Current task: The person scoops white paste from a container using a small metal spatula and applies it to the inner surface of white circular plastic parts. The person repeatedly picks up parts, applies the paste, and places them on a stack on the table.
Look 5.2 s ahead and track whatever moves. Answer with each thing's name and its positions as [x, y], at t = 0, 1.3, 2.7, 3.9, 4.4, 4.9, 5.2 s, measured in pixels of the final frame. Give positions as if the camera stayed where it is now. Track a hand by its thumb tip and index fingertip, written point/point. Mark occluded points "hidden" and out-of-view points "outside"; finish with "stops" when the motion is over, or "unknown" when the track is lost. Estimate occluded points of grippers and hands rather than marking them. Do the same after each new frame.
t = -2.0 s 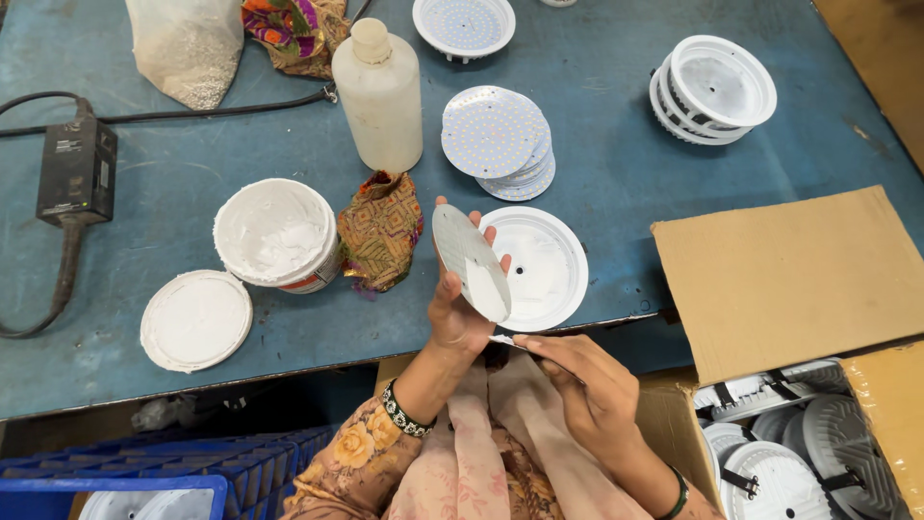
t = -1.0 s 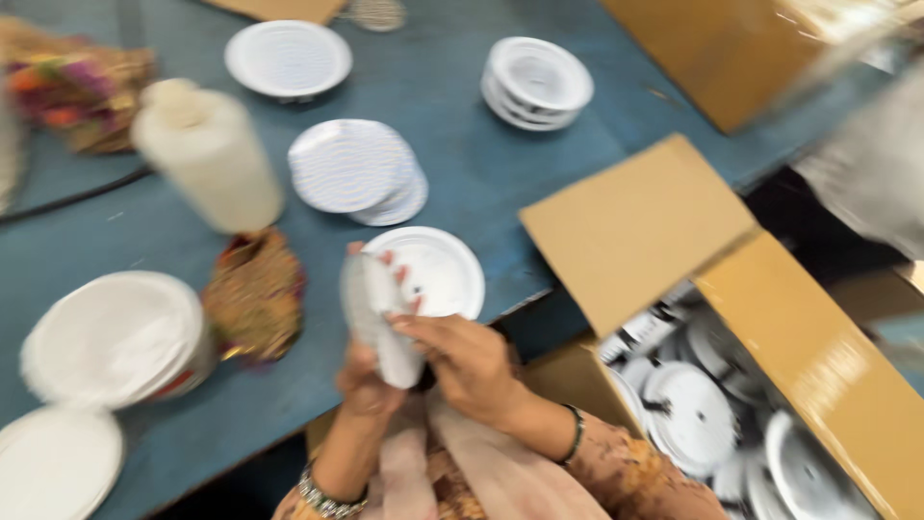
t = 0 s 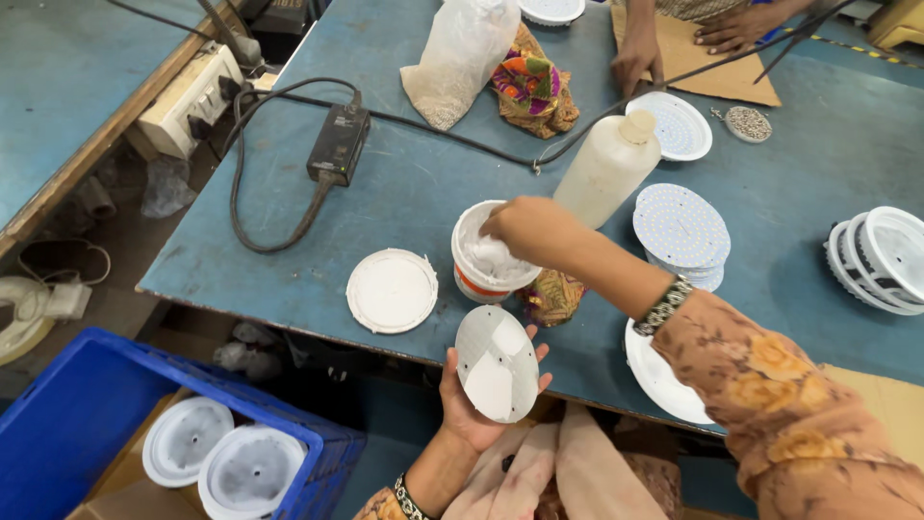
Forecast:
round metal LED plate: [497, 364] [505, 355] [573, 382] [614, 382] [611, 367] [611, 359] [620, 363]
small metal spatula: hidden [503, 261] [619, 354] [668, 377] [642, 399] [650, 404] [669, 373]
left hand: [447, 350]/[506, 316] [450, 337]/[517, 311] [552, 414]/[564, 310] [591, 377]/[617, 317] [593, 354]/[611, 305] [594, 349]/[606, 298] [592, 341]/[627, 301]
right hand: [503, 240]/[482, 237] [517, 254]/[504, 254] [631, 361]/[620, 343] [668, 381]/[669, 364] [666, 420]/[663, 403] [669, 421]/[666, 400] [689, 394]/[682, 372]

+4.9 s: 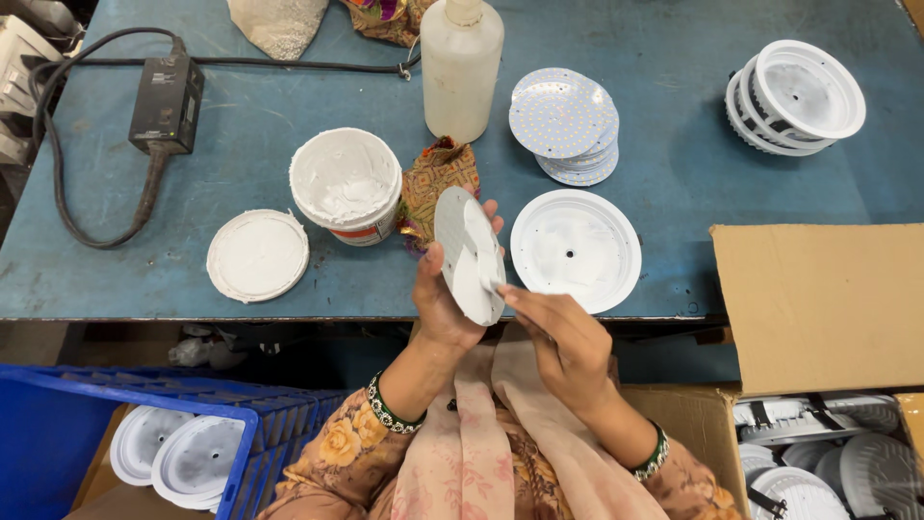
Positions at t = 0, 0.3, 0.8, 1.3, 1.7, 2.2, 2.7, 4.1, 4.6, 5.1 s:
round metal LED plate: [469, 257] [473, 259] [498, 237] [499, 241] [524, 262] [517, 254] [526, 246] [536, 246] [538, 251] [521, 242]
small metal spatula: [504, 293] [529, 258] [548, 280] [541, 286] [584, 231] [555, 268] [564, 256] [598, 232] [577, 227] [554, 254]
left hand: [431, 249]/[467, 194] [423, 240]/[482, 192] [454, 211]/[511, 178] [453, 216]/[507, 184] [488, 256]/[533, 192] [482, 248]/[527, 189] [492, 238]/[531, 179] [513, 257]/[540, 179] [523, 266]/[535, 180] [509, 260]/[521, 172]
right hand: [529, 306]/[514, 286] [554, 275]/[538, 254] [583, 302]/[569, 276] [566, 308]/[551, 290] [597, 247]/[591, 226] [570, 288]/[563, 270] [589, 276]/[578, 255] [604, 243]/[600, 220] [583, 233]/[582, 210] [563, 261]/[558, 237]

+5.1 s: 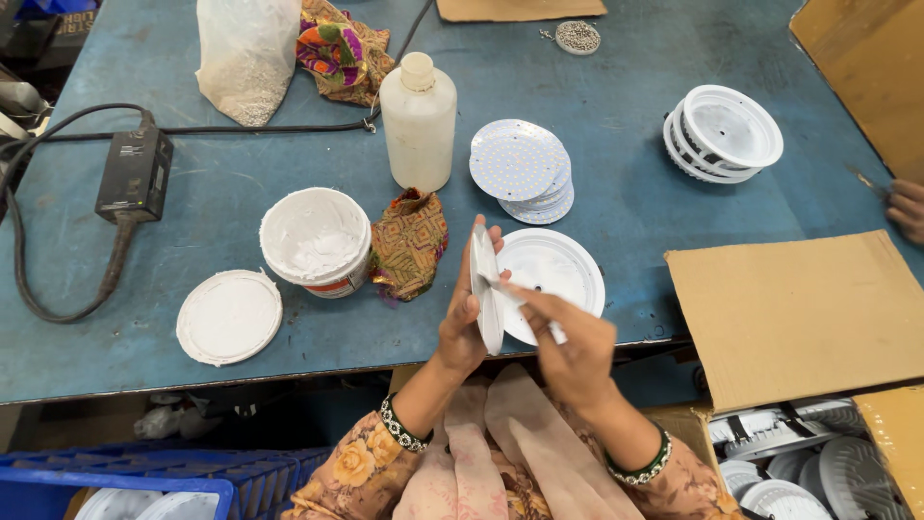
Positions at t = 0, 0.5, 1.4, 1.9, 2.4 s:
round metal LED plate: [485, 287] [487, 290] [469, 280] [477, 291] [546, 262]
small metal spatula: [515, 296] [521, 282] [479, 323] [486, 299] [673, 299]
left hand: [473, 306]/[480, 222] [470, 304]/[486, 224] [433, 278]/[463, 225] [438, 291]/[479, 224] [557, 298]/[549, 210]
right hand: [524, 302]/[517, 280] [530, 285]/[524, 264] [505, 343]/[493, 323] [512, 317]/[496, 296] [685, 311]/[689, 296]

